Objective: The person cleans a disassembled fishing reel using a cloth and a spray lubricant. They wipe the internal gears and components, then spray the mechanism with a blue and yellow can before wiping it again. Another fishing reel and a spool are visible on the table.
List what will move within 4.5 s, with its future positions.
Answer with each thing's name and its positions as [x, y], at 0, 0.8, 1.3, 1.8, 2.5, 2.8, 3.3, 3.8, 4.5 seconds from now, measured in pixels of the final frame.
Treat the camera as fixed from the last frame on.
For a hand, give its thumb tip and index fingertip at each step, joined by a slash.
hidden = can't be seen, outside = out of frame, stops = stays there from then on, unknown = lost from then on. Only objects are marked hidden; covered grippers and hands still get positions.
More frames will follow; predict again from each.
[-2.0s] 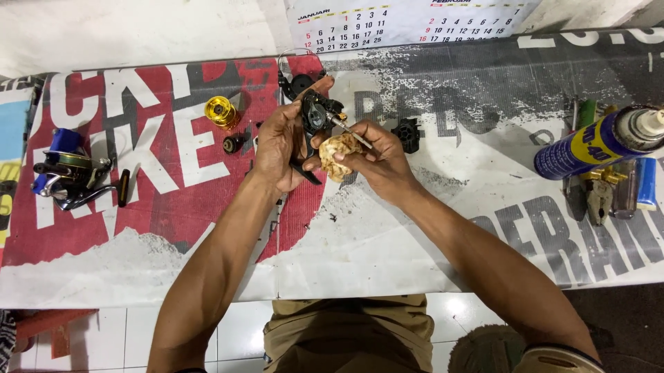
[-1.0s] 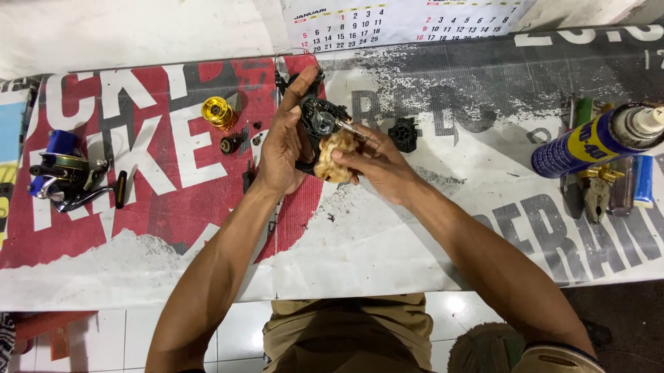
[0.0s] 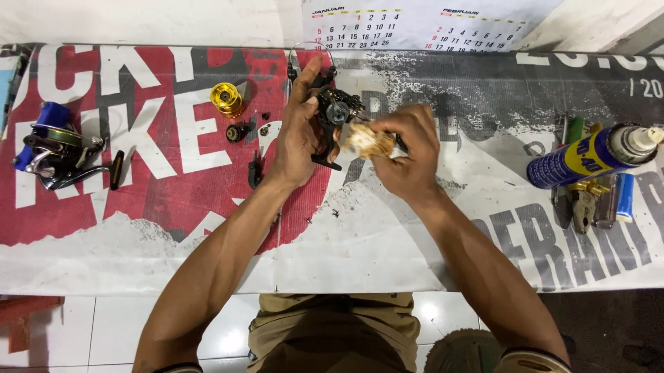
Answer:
black fishing reel body with shaft: [334, 112] [321, 103] [322, 103] [325, 105] [330, 109] [343, 116] [341, 116] [333, 109] [323, 104]
stained crumpled cloth: [368, 141] [423, 87] [424, 107] [427, 123] [396, 133] [371, 125] [360, 126] [359, 125] [348, 141]
left hand: [310, 101]/[316, 60] [296, 93]/[298, 54] [298, 92]/[302, 54] [303, 93]/[308, 56] [307, 96]/[315, 59] [318, 107]/[324, 67] [317, 103]/[327, 66] [312, 99]/[322, 69] [298, 92]/[318, 70]
right hand: [374, 136]/[377, 123] [423, 97]/[430, 77] [429, 105]/[434, 101] [409, 112]/[421, 94] [390, 129]/[391, 113] [372, 125]/[371, 121] [354, 128]/[355, 134] [360, 129]/[360, 138] [347, 146]/[345, 149]

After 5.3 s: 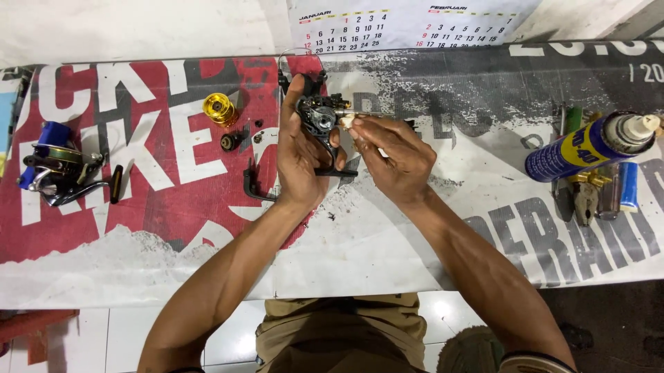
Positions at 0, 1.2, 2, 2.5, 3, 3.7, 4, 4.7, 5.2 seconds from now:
black fishing reel body with shaft: [321, 118] [300, 107] [330, 124] [331, 126] [319, 119] [311, 111] [316, 112] [321, 117] [321, 115]
stained crumpled cloth: [349, 121] [359, 145] [368, 130] [368, 136] [362, 137] [362, 143] [360, 145] [343, 124] [343, 125]
left hand: [297, 116]/[302, 82] [275, 106]/[283, 71] [309, 125]/[296, 77] [309, 126]/[299, 77] [295, 116]/[289, 74] [290, 106]/[308, 76] [292, 112]/[307, 100] [299, 112]/[316, 79] [299, 108]/[310, 70]

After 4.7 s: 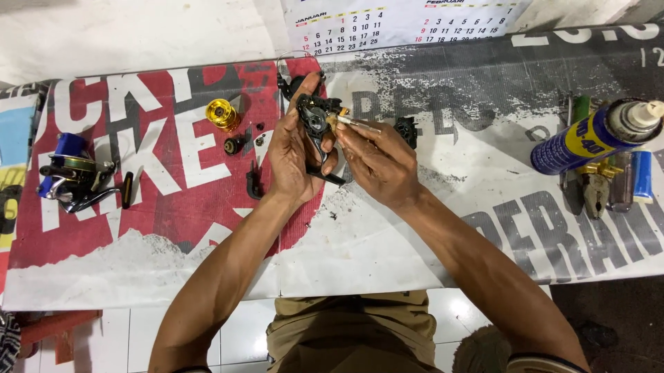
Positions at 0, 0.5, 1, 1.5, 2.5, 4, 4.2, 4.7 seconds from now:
black fishing reel body with shaft: [315, 118] [315, 117] [305, 113] [315, 119] [287, 107] [311, 120] [323, 125] [321, 126]
stained crumpled cloth: [334, 124] [337, 125] [346, 142] [347, 137] [357, 146] [360, 133] [360, 131] [351, 132]
left hand: [293, 114]/[310, 81] [292, 111]/[303, 73] [282, 114]/[292, 77] [290, 120]/[290, 81] [262, 103]/[270, 69] [289, 116]/[287, 76] [294, 125]/[289, 79] [299, 125]/[291, 80]
right hand: [346, 141]/[339, 127] [347, 144]/[345, 124] [355, 139]/[346, 128] [343, 143]/[345, 124] [358, 131]/[361, 108] [361, 137]/[362, 122] [357, 130]/[354, 121] [348, 134]/[343, 124]

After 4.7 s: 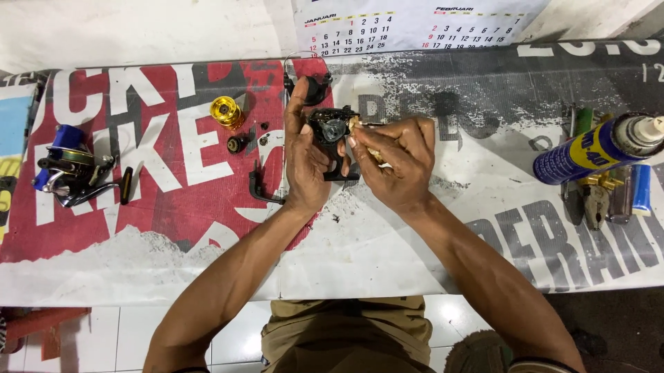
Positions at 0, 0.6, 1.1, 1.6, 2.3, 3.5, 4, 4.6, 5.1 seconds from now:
black fishing reel body with shaft: [331, 127] [317, 119] [322, 123] [304, 110] [313, 119] [316, 119] [307, 114] [333, 123] [334, 123]
stained crumpled cloth: [361, 135] [361, 134] [347, 128] [366, 141] [347, 130] [348, 136] [353, 141] [360, 119] [325, 148]
left hand: [308, 125]/[302, 79] [293, 117]/[296, 82] [301, 122]/[304, 83] [280, 110]/[307, 80] [292, 118]/[306, 80] [296, 117]/[307, 82] [287, 116]/[305, 82] [309, 117]/[326, 79] [307, 117]/[317, 81]
right hand: [358, 136]/[354, 126] [357, 137]/[353, 128] [350, 143]/[343, 129] [359, 138]/[353, 126] [361, 144]/[351, 136] [358, 141]/[348, 128] [359, 143]/[347, 134] [362, 130]/[373, 105] [341, 157]/[342, 145]

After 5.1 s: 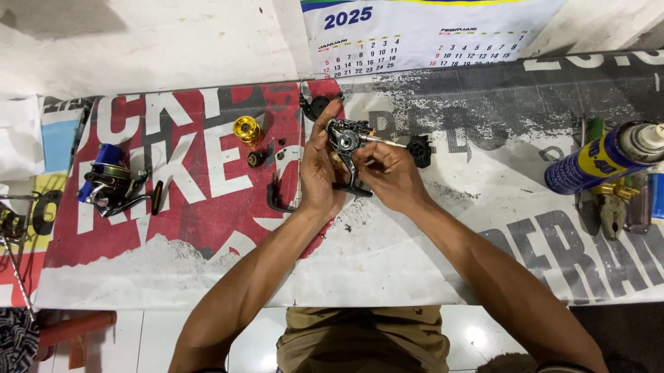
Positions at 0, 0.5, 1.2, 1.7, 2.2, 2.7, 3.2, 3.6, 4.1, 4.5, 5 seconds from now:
black fishing reel body with shaft: [347, 139] [339, 136] [354, 121] [344, 123] [349, 130] [348, 137] [348, 136] [351, 136] [353, 133] [335, 148] [393, 151]
left hand: [321, 134]/[331, 102] [308, 131]/[315, 98] [317, 120]/[337, 106] [343, 150]/[345, 138] [350, 154]/[351, 148] [344, 151]/[350, 146] [345, 148]/[353, 135] [347, 153]/[353, 134] [348, 150]/[354, 134] [331, 163]/[334, 158] [386, 168]/[395, 156]
right hand: [354, 170]/[354, 158] [342, 179]/[340, 163] [357, 167]/[354, 148] [352, 166]/[354, 143] [376, 135]/[377, 126] [377, 139]/[375, 141] [375, 144]/[378, 140] [376, 144]/[379, 141] [381, 139]/[382, 141] [400, 143]/[402, 130] [498, 193]/[490, 196]

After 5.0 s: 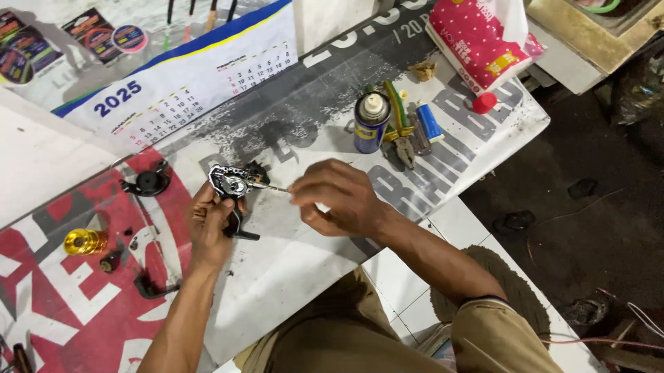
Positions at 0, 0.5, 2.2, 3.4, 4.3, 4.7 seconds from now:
black fishing reel body with shaft: [230, 184] [244, 179] [161, 194] [168, 204] [153, 214] [148, 215]
small blue grease tube: [428, 122] [442, 116] hidden [149, 214] hidden hidden
left hand: [229, 202]/[236, 187] [241, 196]/[249, 181] [159, 211]/[166, 196] [167, 218]/[163, 205] [153, 225]/[163, 225] [149, 229]/[159, 225]
right hand: [296, 199]/[291, 205] [413, 145]/[408, 132] [504, 158]/[515, 141] [114, 209]/[169, 198] [114, 212]/[152, 196] [123, 209]/[155, 191]

